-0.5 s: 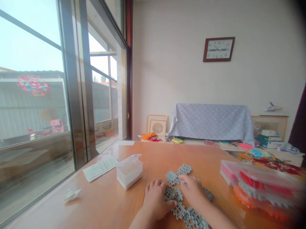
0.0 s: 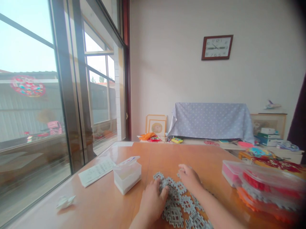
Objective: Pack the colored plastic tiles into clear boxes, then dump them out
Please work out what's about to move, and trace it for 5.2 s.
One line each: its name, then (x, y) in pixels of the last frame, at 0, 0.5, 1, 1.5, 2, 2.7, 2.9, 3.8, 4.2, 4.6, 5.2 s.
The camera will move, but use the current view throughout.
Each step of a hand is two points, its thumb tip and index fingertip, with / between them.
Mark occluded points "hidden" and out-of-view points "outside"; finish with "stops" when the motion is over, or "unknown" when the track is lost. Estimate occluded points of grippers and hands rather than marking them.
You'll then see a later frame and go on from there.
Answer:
small clear hinged box: (231, 172) (231, 172) (231, 172) (231, 172) (231, 172) (231, 172) (231, 172) (233, 168) (210, 164) (193, 168) (185, 183)
pile of gray tiles: (179, 201) (180, 199) (187, 209) (191, 202) (204, 200) (205, 221) stops
pile of red square tiles: (230, 176) (230, 176) (230, 176) (230, 176) (230, 176) (230, 176) (230, 176) (231, 171) (211, 167) (194, 170) (184, 181)
left hand: (166, 188)/(163, 180) (167, 207)/(169, 193) (165, 199)/(166, 193) (168, 189)/(169, 189) (176, 189)/(177, 189) (200, 183)/(200, 179) (213, 176)/(208, 164) (234, 176)/(227, 159) (210, 165)/(203, 153) (192, 170)/(184, 156) (185, 192)/(177, 173)
right hand: (181, 172)/(179, 167) (187, 185)/(181, 179) (197, 194)/(194, 192) (200, 180)/(197, 182) (211, 188)/(208, 191) (211, 181)/(214, 189) (217, 174)/(218, 185) (234, 171)/(222, 176) (227, 171)/(217, 175) (217, 175)/(213, 176) (202, 182)/(202, 187)

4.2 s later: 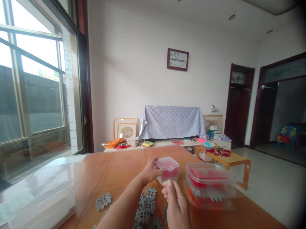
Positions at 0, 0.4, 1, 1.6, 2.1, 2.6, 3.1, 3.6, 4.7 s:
small clear hinged box: (167, 170) (145, 182) (132, 208) (130, 211) (131, 212) (126, 219) (122, 218) (106, 205) (118, 203)
pile of red square tiles: (168, 172) (146, 184) (133, 204) (131, 208) (133, 207) (128, 208) (124, 208) (109, 204) (124, 220)
left hand: (163, 173)/(159, 160) (138, 188)/(135, 170) (124, 224)/(120, 196) (121, 225)/(119, 196) (124, 217)/(117, 194) (111, 194)/(117, 197) (99, 192)/(104, 197) (98, 196)/(103, 194) (116, 213)/(107, 202)
right hand: (170, 183)/(163, 187) (161, 189)/(159, 190) (146, 201)/(148, 207) (144, 207)/(144, 211) (145, 206)/(145, 212) (137, 214)/(140, 218) (135, 216)/(138, 218) (138, 210)/(138, 211) (146, 203)/(148, 206)

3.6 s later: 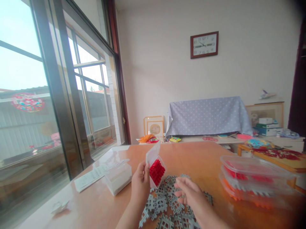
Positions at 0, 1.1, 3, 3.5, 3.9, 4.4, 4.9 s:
small clear hinged box: (155, 171) (161, 174) (145, 159) (143, 159) (142, 159) stops
pile of red square tiles: (156, 172) (167, 186) (170, 183) (170, 183) (169, 184) (173, 188) (176, 193)
left hand: (150, 164)/(151, 165) (161, 180)/(153, 173) (141, 160)/(143, 164) unknown
right hand: (177, 179)/(177, 182) (182, 178)/(184, 181) (193, 170)/(188, 173) (195, 169)/(190, 172) (175, 197)/(173, 181) (191, 191)/(194, 195) (183, 195)/(182, 174)

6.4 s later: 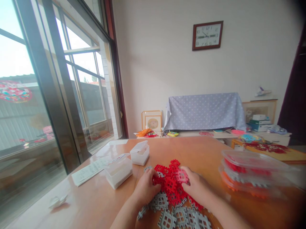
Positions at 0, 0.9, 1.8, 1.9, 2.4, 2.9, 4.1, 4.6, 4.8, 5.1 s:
pile of red square tiles: (173, 183) (172, 181) (173, 184) (174, 185) (183, 199) stops
shallow clear plastic tub: (252, 165) (252, 165) (252, 165) (252, 165) (252, 165) (252, 165) (252, 162) (234, 149) (192, 151) (175, 166)
clear plastic tub lid: (253, 159) (253, 159) (253, 159) (253, 159) (253, 159) (253, 159) (253, 157) (233, 144) (191, 148) (173, 162)
small batch of red tiles: (246, 167) (246, 167) (246, 167) (246, 167) (246, 167) (246, 167) (252, 165) (233, 151) (192, 153) (175, 168)
left hand: (157, 187)/(157, 181) (167, 205)/(167, 196) (160, 194)/(167, 190) (160, 192)/(168, 189) (165, 183)/(168, 183) (181, 172)/(181, 167) (247, 172)/(233, 155) (230, 159)/(218, 147) (190, 161)/(180, 151) (172, 175)/(164, 163)
right hand: (187, 183)/(181, 169) (178, 184)/(177, 174) (180, 180)/(182, 186) (183, 176)/(182, 172) (207, 160)/(202, 167) (216, 159)/(210, 168) unknown

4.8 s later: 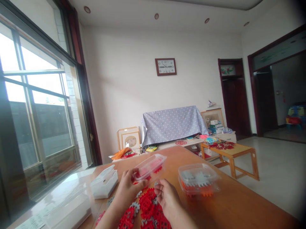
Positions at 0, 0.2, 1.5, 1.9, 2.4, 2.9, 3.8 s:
shallow clear plastic tub: (150, 169) (134, 190) (131, 208) (133, 207) (135, 210) (136, 218) (129, 210)
clear plastic tub lid: (149, 165) (133, 186) (131, 200) (133, 200) (137, 200) (139, 199) (147, 192)
small batch of red tiles: (151, 170) (136, 193) (134, 206) (135, 205) (139, 207) (139, 218) (136, 210)
left hand: (145, 180)/(140, 171) (128, 203)/(123, 191) (125, 226)/(120, 195) (125, 228)/(120, 194) outside/(116, 194) (119, 203)/(125, 206) (118, 210)/(117, 204)
right hand: (160, 180)/(158, 182) (160, 177)/(160, 179) (136, 211)/(135, 215) (136, 208)/(138, 213) (142, 196)/(144, 199) (143, 194)/(143, 193) (144, 194)/(144, 192)

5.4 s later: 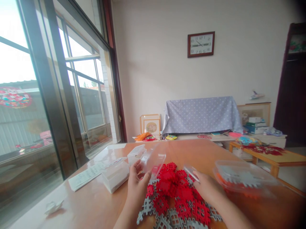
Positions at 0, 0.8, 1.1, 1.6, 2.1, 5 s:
pile of red square tiles: (176, 197) (176, 197) (176, 197) (176, 197) (176, 197) (166, 191)
shallow clear plastic tub: hidden (166, 182) (168, 182) (166, 183) (162, 184) (107, 167)
clear plastic tub lid: (192, 175) (167, 174) (169, 175) (167, 175) (163, 177) (107, 159)
right hand: (198, 182)/(191, 174) (176, 190)/(169, 175) (178, 188)/(167, 177) (176, 188)/(167, 177) (173, 190)/(166, 176) (195, 188)/(191, 189)

